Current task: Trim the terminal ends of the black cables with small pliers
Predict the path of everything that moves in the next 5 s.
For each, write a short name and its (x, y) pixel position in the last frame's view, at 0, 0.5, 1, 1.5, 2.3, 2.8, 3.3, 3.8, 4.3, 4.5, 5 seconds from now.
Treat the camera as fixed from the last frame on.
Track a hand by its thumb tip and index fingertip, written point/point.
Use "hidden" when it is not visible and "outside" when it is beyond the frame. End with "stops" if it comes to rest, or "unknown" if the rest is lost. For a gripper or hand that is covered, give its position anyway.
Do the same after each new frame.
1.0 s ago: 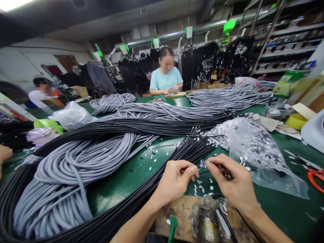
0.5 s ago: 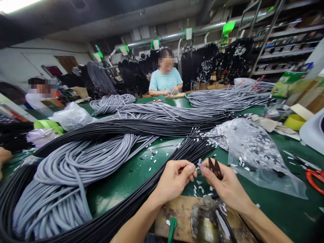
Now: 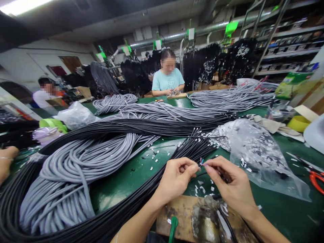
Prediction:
small dark snipping pliers: (224, 176) (230, 167) (221, 164) (223, 180) (226, 178) (224, 191) (215, 173) (264, 157) (229, 174) (228, 179) (228, 173)
black cable: (198, 166) (202, 170) (200, 169) (197, 168) (196, 166) (202, 173) (203, 170) (200, 169) (200, 168) (201, 169) (198, 166)
left hand: (200, 165)/(200, 171) (207, 171)/(208, 177) (201, 172)/(207, 165) (196, 170)/(196, 174) (198, 168)/(198, 173) (211, 180)/(204, 178) (209, 176)/(203, 177) (204, 171)/(201, 178) (204, 171)/(200, 175) (204, 170)/(200, 175) (203, 169)/(197, 172)
right hand: (207, 168)/(204, 169) (207, 166)/(204, 166) (206, 166)/(205, 171) (207, 171)/(199, 166) (207, 170)/(201, 166) (214, 174)/(208, 173) (208, 168)/(209, 173) (236, 158)/(234, 161) (208, 167)/(205, 170) (211, 169)/(208, 169) (208, 167)/(206, 168)

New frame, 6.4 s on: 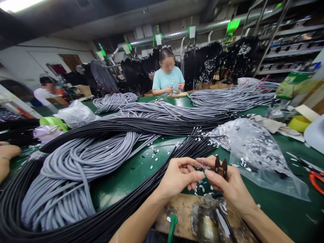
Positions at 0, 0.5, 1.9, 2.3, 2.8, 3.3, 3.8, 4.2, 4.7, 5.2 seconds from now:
small dark snipping pliers: (221, 169) (223, 168) (221, 173) (220, 180) (222, 181) (222, 180) (222, 178) (239, 174) (224, 169) (231, 184)
black cable: (200, 169) (200, 166) (195, 163) (195, 166) (197, 167) (198, 168) (201, 169) (200, 170) (202, 175) (201, 171)
left hand: (208, 173)/(203, 169) (202, 166)/(204, 166) (194, 166)/(189, 171) (195, 169)/(191, 176) (196, 170)/(195, 180) (196, 171)/(199, 184) (201, 174)/(201, 185) (201, 173)/(203, 185) (206, 176)/(204, 178) (205, 172)/(200, 177)
right hand: (206, 169)/(199, 164) (205, 169)/(204, 172) (208, 165)/(204, 162) (204, 172)/(196, 169) (205, 171)/(197, 169) (204, 171)/(198, 170) (206, 171)/(200, 163) (219, 166)/(214, 161) (207, 170)/(207, 176) (207, 177)/(205, 171)

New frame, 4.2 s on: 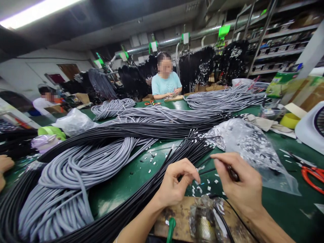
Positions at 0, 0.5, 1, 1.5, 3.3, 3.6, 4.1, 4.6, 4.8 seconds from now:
small dark snipping pliers: (232, 173) (218, 169) (225, 183) (220, 169) (204, 159) (234, 205) outside outside outside
black cable: (195, 171) (198, 176) (197, 172) (202, 178) outside outside outside outside outside
left hand: (196, 174)/(199, 186) (201, 177)/(200, 179) (200, 173)/(197, 179) (208, 187)/(202, 185) outside outside outside outside outside
right hand: (214, 166)/(208, 161) (203, 171)/(203, 177) (204, 178)/(200, 172) (205, 176)/(206, 180) (202, 163)/(202, 156) (223, 200)/(215, 188) outside outside outside

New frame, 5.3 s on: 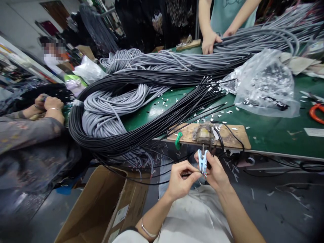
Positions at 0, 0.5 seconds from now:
black cable: (200, 173) (199, 181)
left hand: (202, 173)/(200, 177) (201, 183)/(199, 185)
right hand: (205, 151)/(197, 159) (211, 172)/(206, 175)

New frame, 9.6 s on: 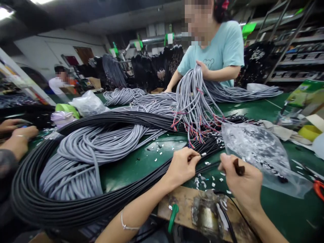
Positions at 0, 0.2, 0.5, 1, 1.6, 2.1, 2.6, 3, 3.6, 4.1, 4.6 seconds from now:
small dark snipping pliers: (238, 168) (226, 161) (214, 165) (210, 167) (209, 167) (210, 167) (209, 166) (209, 167) (209, 166) (211, 167) (216, 163)
black cable: (200, 156) (201, 156) (201, 160) (197, 161) (197, 162) (197, 163) (196, 163) (196, 163) (196, 162) (197, 162) (200, 157)
left hand: (197, 158)/(200, 161) (200, 157)/(201, 160) (202, 164)/(205, 165) (198, 166)/(202, 168) (199, 167)/(203, 167) (198, 167)/(203, 166) (199, 167)/(203, 166) (199, 167)/(203, 166) (199, 167)/(202, 166) (199, 166)/(203, 165) (200, 159)/(203, 159)
right hand: (217, 159)/(216, 172) (213, 155)/(213, 152) (207, 162)/(203, 162) (212, 166)/(203, 164) (212, 167)/(203, 164) (212, 167)/(203, 164) (211, 166)/(203, 163) (211, 166)/(203, 163) (211, 166)/(203, 163) (212, 167)/(204, 162) (212, 162)/(207, 155)

